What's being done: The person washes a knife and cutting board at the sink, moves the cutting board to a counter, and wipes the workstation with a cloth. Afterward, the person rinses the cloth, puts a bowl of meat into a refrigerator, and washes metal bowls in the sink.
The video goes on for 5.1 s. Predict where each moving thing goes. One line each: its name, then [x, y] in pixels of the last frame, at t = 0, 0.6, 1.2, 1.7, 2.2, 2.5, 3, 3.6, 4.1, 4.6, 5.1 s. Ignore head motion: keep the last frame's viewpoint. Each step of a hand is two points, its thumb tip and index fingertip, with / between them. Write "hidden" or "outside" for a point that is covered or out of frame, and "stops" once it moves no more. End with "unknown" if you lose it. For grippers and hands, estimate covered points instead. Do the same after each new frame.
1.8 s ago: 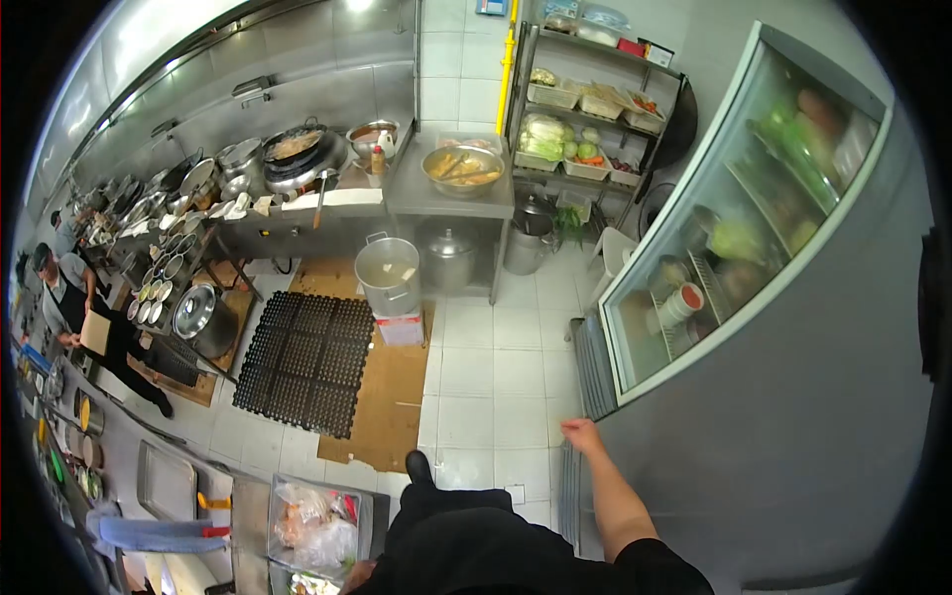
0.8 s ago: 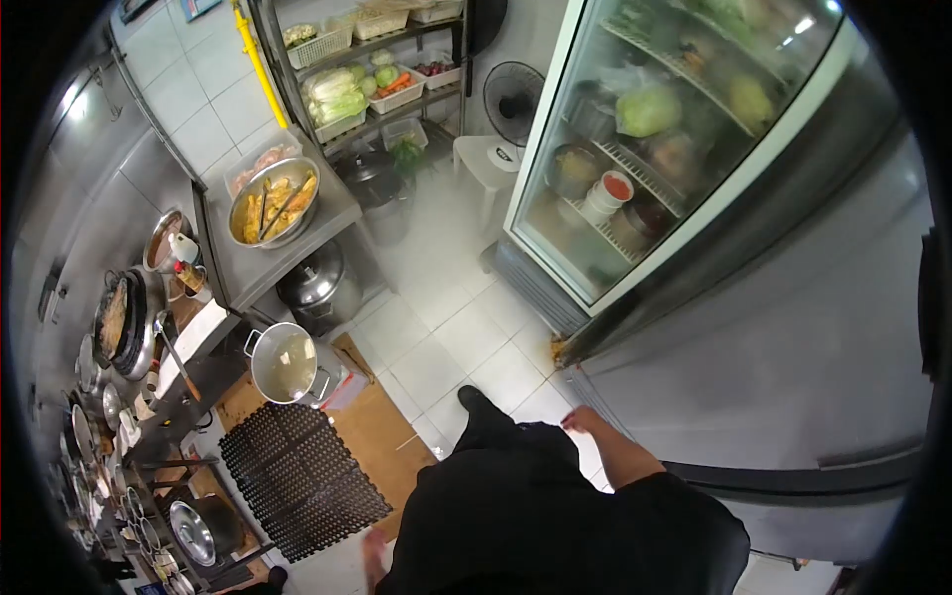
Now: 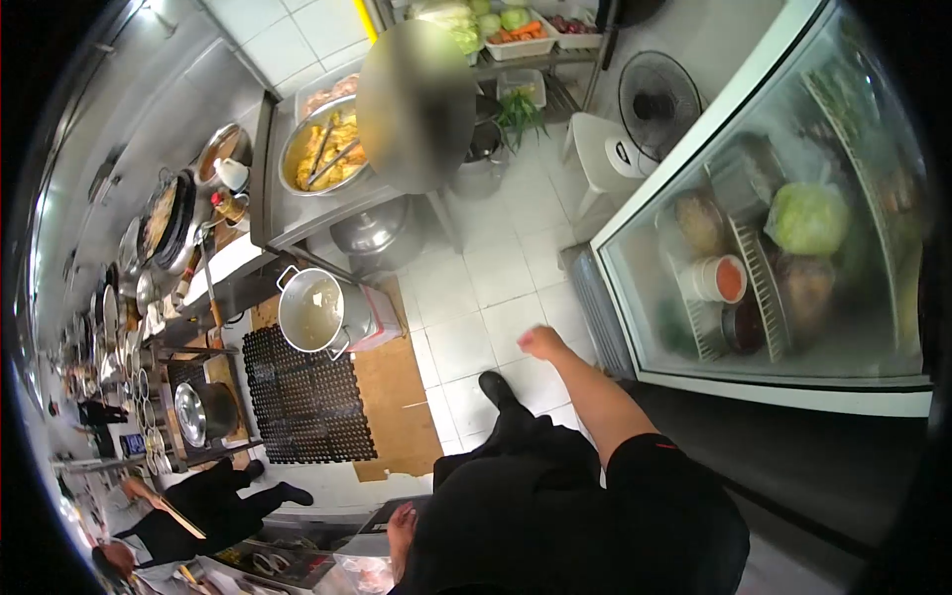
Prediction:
left hand: [410, 507]/[407, 500] [517, 583]/[512, 579] outside [627, 593]/[626, 588] outside outside outside outside outside outside outside
right hand: [521, 344]/[523, 341] [544, 421]/[542, 414] [477, 495]/[476, 492] outside outside outside outside outside outside outside outside

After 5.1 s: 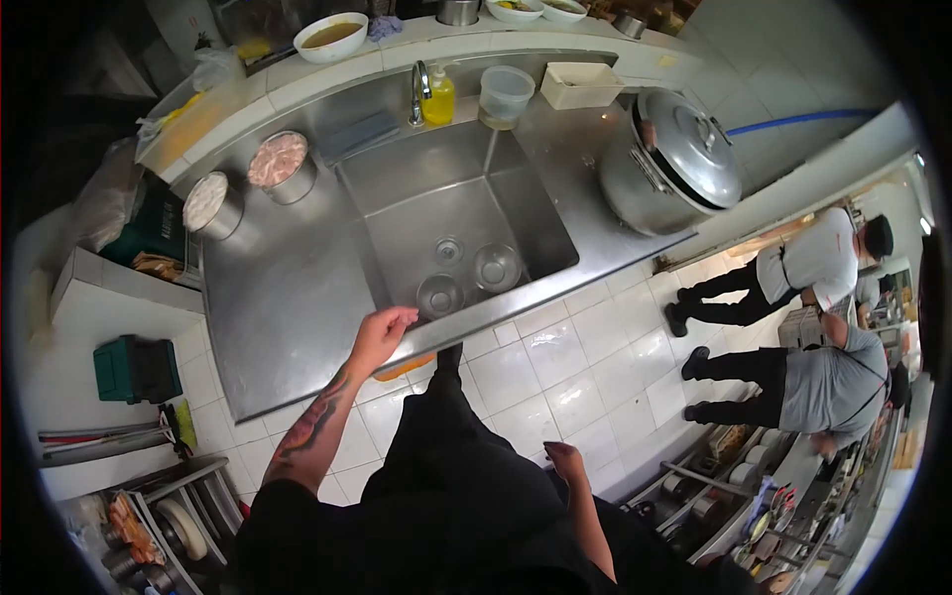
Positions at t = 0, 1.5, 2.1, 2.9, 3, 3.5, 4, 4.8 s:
small steel bowl: [439, 295] [429, 198] [434, 203] [438, 162] [437, 171] [435, 209] [328, 254] [329, 254]
small steel bowl: hidden [441, 225] [441, 225] [441, 225] [441, 225] [422, 272] [434, 261] [425, 177]
left hand: [409, 315]/[415, 310] [430, 195]/[408, 179] [429, 197]/[414, 184] [432, 147]/[427, 148] [424, 160]/[417, 159] [419, 255]/[409, 256] [417, 255]/[403, 247] [424, 190]/[400, 166]
right hand: [547, 446]/[545, 442] [436, 202]/[439, 211] [456, 189]/[465, 186] [435, 159]/[427, 158] [434, 169]/[427, 170] [448, 201]/[442, 194] [347, 233]/[349, 226] [439, 193]/[435, 202]

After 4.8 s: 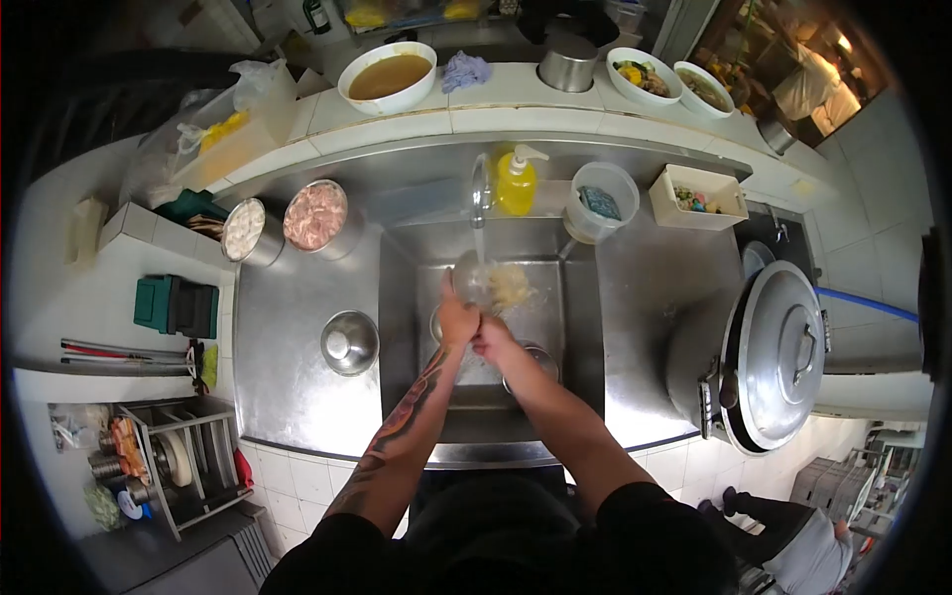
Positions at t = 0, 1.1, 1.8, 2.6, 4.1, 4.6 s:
small steel bowl: [474, 283] [471, 289] [478, 303] [432, 316] [492, 289] [476, 278]
left hand: [466, 302]/[447, 265] [460, 308]/[442, 278] [456, 312]/[445, 288] [431, 326]/[401, 295] [488, 260]/[493, 261] [458, 283]/[451, 264]
right hand: [489, 297]/[481, 306] [475, 301]/[477, 311] [504, 305]/[515, 293] [437, 321]/[434, 315] [516, 276]/[507, 279] [459, 313]/[457, 297]

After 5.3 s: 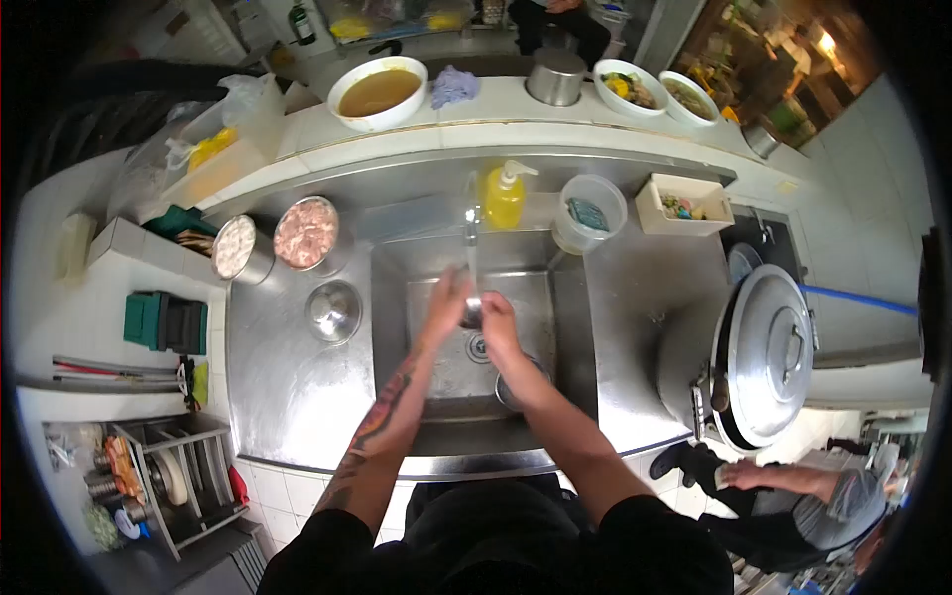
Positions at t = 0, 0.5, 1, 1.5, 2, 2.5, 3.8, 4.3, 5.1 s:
small steel bowl: [472, 305] [330, 306] stops
small steel bowl: [510, 388] [510, 388] [512, 386] [498, 332] [473, 299] [495, 308] [476, 352] [480, 360] [481, 336]
blue scrubbing sponge: [586, 213] [586, 213] [586, 213] [586, 213] [586, 213] [586, 213] [589, 210] [481, 375] [487, 346]
left hand: [469, 277]/[457, 266] [344, 309]/[311, 287] [369, 360]/[356, 337] [455, 368]/[454, 347] [467, 323]/[437, 314] [464, 313]/[462, 272] [447, 363]/[457, 324] [459, 378]/[440, 347] [463, 370]/[445, 330]
right hand: [482, 293]/[476, 296] [381, 341]/[374, 337] [531, 374]/[533, 365] [517, 318]/[512, 313] [480, 315]/[480, 315] [521, 309]/[532, 314] [605, 209]/[594, 191] [495, 347]/[486, 359] [477, 342]/[484, 340]

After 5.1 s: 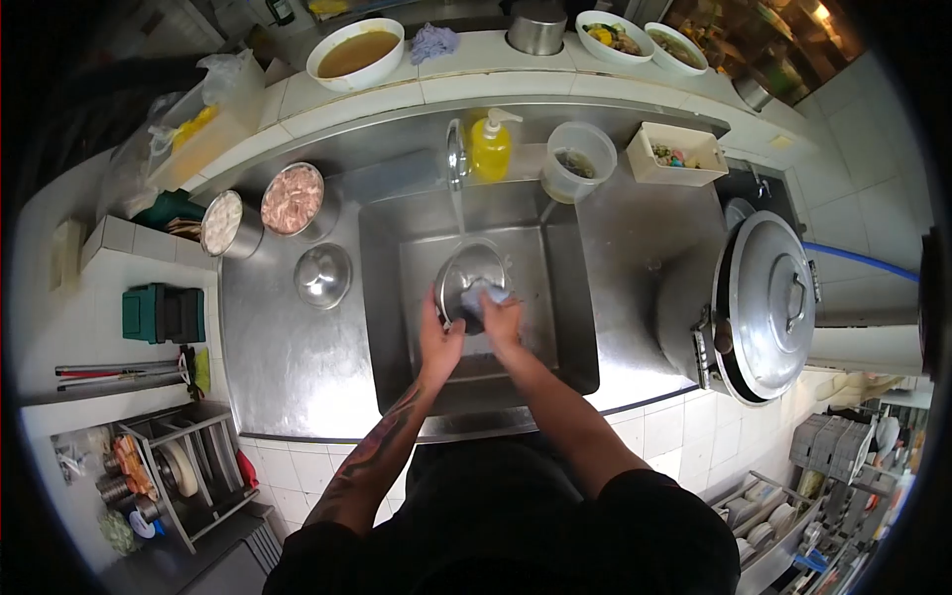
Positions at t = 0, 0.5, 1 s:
blue scrubbing sponge: [480, 299] [479, 325] [500, 301]
right hand: [471, 295]/[478, 294] [478, 311]/[485, 308] [498, 292]/[515, 284]

